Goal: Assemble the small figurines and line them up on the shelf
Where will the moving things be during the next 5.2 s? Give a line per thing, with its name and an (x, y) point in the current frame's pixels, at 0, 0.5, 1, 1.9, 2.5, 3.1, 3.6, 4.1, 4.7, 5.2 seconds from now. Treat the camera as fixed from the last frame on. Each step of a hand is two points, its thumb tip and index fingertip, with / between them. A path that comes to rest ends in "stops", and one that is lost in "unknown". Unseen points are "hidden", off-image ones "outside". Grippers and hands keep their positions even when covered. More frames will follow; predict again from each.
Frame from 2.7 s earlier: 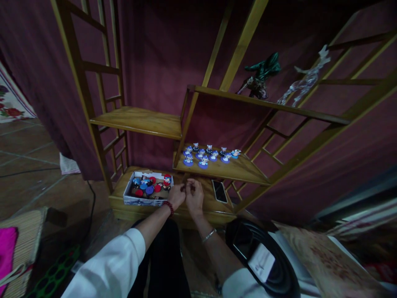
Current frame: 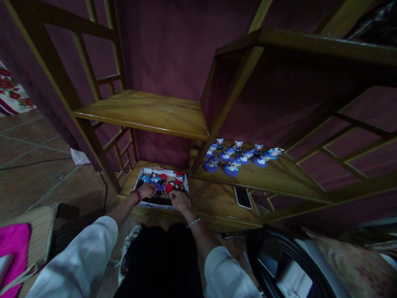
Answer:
purple round figurine base: (159, 187) (159, 187) (159, 187) (163, 190) (166, 194) (166, 192) (167, 193) (167, 195) (165, 194) (163, 194)
right hand: (172, 196)/(169, 196) (171, 196)/(168, 198) (171, 197)/(168, 197) (171, 196)/(168, 196) (169, 198)/(168, 191) (169, 196)/(166, 190) (171, 195)/(167, 190) (171, 194)/(167, 193) (179, 186)/(179, 178) (178, 187)/(179, 177)

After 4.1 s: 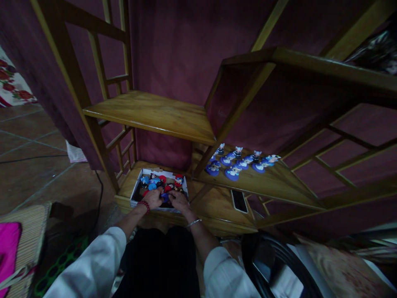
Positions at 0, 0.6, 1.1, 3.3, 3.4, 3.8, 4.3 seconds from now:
right hand: (170, 196)/(166, 195) (179, 189)/(178, 180) (177, 189)/(178, 179) unknown

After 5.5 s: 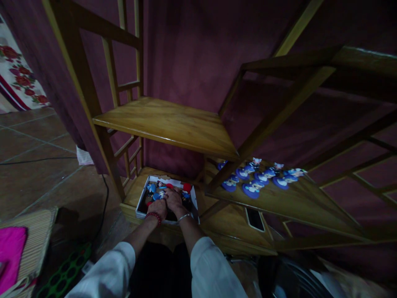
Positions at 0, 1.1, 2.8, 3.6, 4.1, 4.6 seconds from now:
left hand: (163, 205)/(164, 204) (162, 204)/(164, 202) (160, 202)/(161, 199) (164, 199)/(164, 197) (165, 196)/(163, 196) (165, 198)/(167, 195)
right hand: (165, 196)/(162, 192) (169, 199)/(163, 197) (178, 204)/(177, 199) stops

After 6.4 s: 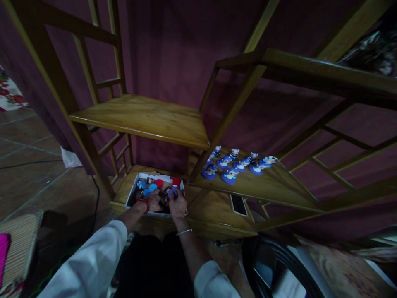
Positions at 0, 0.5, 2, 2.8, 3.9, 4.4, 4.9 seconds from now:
purple round figurine base: (173, 194) (171, 194) (170, 195) (166, 197) (163, 203) (162, 205) (162, 209)
small white and dark figurine: hidden (157, 201) (154, 196) (155, 192) (158, 198) (161, 201) (163, 203)
right hand: (173, 193)/(173, 189) (172, 193)/(171, 190) (170, 193)/(170, 190) (167, 194)/(166, 191) (167, 200)/(166, 195) (166, 204)/(163, 198) (166, 206)/(165, 199)

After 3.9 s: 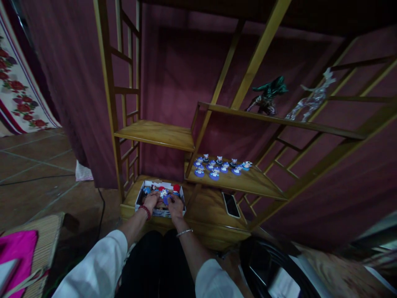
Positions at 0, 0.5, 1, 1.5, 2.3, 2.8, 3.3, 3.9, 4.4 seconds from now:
purple round figurine base: (166, 200) (166, 201) (166, 203) (169, 203) (173, 203) stops
small white and dark figurine: (163, 195) (165, 196) (167, 197) (169, 199) (176, 198) (179, 198) stops
left hand: (162, 193)/(161, 192) (164, 195)/(164, 195) (164, 196)/(165, 194) (166, 198)/(166, 198) (173, 207)/(174, 197) (177, 208)/(176, 197) stops
right hand: (170, 197)/(168, 194) (169, 200)/(167, 196) (169, 200)/(168, 196) (169, 201)/(170, 195) (177, 200)/(177, 195) (180, 201)/(180, 195) stops

